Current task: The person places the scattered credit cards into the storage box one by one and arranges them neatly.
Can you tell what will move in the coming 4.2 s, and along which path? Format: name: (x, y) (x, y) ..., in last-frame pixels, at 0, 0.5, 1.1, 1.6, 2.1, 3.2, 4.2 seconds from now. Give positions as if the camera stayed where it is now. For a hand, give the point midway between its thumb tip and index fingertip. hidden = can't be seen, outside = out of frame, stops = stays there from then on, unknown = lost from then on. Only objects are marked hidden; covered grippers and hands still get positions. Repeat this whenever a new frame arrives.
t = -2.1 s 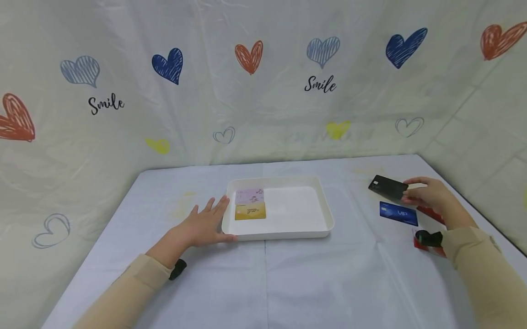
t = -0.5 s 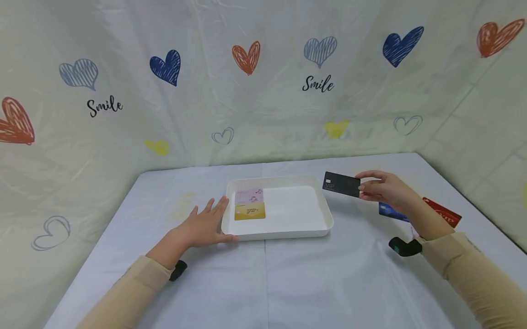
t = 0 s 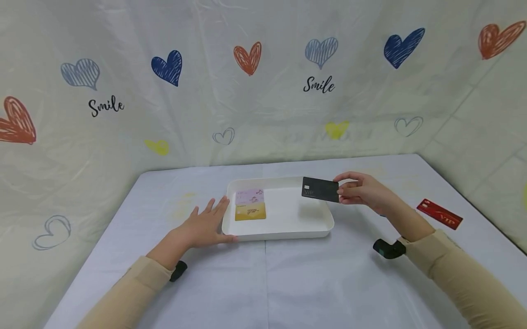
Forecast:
black credit card: (320, 189) (295, 194) (273, 204) (260, 215) (255, 221) (250, 226) (249, 227)
right hand: (343, 186) (318, 190) (294, 201) (281, 211) (276, 215) (269, 225) (269, 229)

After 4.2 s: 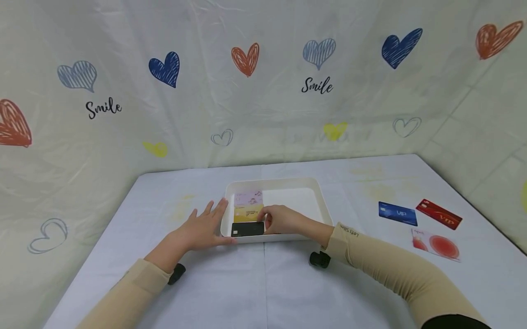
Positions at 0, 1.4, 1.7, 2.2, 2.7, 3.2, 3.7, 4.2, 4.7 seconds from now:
right hand: (268, 230) (269, 229) (268, 229) (268, 229) (266, 230) (277, 217) (303, 202) (343, 197) (382, 201)

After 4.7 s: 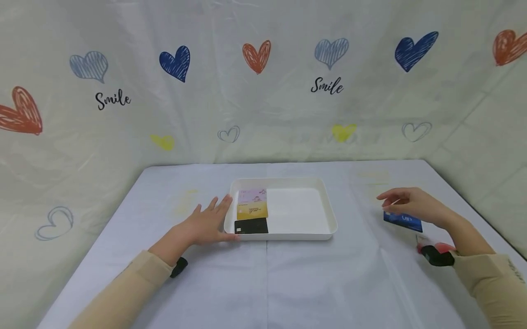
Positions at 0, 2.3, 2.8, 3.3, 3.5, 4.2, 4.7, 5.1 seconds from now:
blue VIP card: (403, 220) hidden hidden (398, 202) (390, 201) (376, 195) (359, 193) (344, 193)

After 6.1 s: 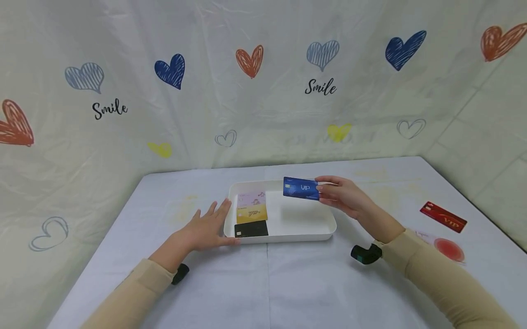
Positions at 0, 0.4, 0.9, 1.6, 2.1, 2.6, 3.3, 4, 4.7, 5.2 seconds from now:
blue VIP card: (301, 188) (289, 188) (274, 187) (272, 188) (276, 191) (280, 192) stops
right hand: (323, 184) (311, 183) (296, 180) (292, 181) (295, 182) (297, 185) (295, 192) stops

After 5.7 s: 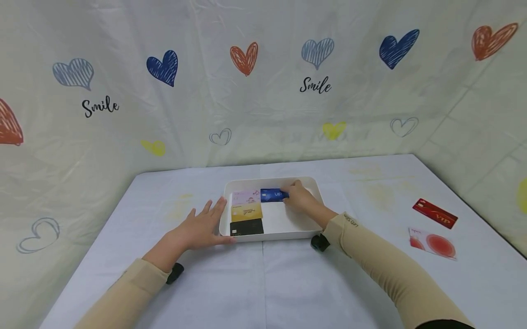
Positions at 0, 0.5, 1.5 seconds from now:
right hand: (290, 194) (290, 192) (326, 185)

